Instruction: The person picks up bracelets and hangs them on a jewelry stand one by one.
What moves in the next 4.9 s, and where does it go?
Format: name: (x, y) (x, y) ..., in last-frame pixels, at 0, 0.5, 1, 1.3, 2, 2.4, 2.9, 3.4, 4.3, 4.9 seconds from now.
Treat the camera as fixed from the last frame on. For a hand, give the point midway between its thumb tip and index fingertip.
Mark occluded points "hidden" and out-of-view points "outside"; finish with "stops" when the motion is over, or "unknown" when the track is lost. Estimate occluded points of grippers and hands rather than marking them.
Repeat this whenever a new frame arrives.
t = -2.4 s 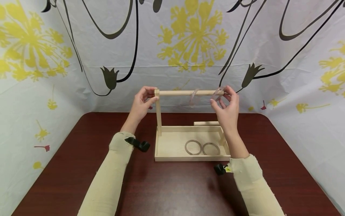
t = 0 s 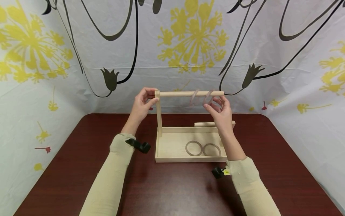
left hand: (161, 94) (161, 94) (161, 94) (161, 94) (161, 94) (161, 94) (160, 94) (161, 94) (160, 107) (163, 114)
right hand: (216, 99) (221, 99) (228, 102) (230, 106) (233, 117) (233, 120) (234, 123) stops

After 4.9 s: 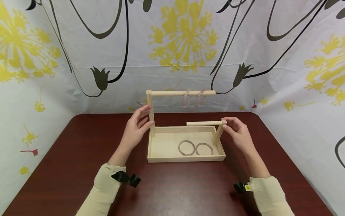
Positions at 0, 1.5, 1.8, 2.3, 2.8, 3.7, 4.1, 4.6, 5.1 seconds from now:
translucent gray bracelet: (187, 148) (187, 148) (187, 148) (187, 148) (187, 148) (185, 147) (183, 145) (181, 139) (180, 134)
left hand: (155, 113) (181, 133) (184, 137) (187, 142) (190, 146) (188, 146) (185, 144) (183, 138) (181, 135)

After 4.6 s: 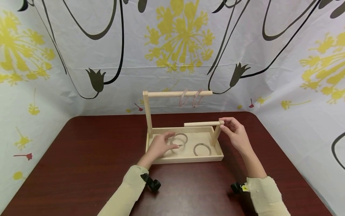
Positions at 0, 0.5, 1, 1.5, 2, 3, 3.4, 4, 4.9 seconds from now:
translucent gray bracelet: (179, 140) (177, 135) (176, 131) (176, 128) (178, 127) (186, 126) (188, 126) (190, 127) (193, 128)
left hand: (181, 139) (178, 136) (176, 132) (175, 129) (177, 128) (184, 127) (188, 127) (189, 127) (192, 129)

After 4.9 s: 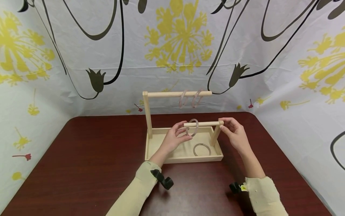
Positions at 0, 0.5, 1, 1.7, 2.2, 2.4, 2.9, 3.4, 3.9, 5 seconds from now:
left hand: (192, 129) (192, 130) (192, 131) (191, 132) (192, 133) (192, 134) (194, 136) (197, 142) (200, 145) (205, 151)

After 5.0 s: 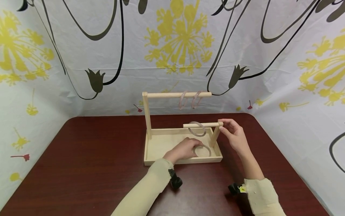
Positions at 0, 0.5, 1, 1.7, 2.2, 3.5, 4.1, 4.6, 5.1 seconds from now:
translucent gray bracelet: (202, 152) (200, 152) (193, 150) (186, 147) (182, 144) (176, 128) (183, 129) (185, 130) (187, 130)
left hand: (204, 152) (202, 151) (195, 150) (187, 147) (184, 145) (175, 131) (181, 132) (187, 131) (189, 131)

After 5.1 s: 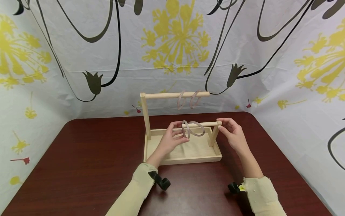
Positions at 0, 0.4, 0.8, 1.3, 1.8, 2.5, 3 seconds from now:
left hand: (188, 130) (189, 130) (189, 131) (187, 130) (185, 131) (178, 131) (175, 132)

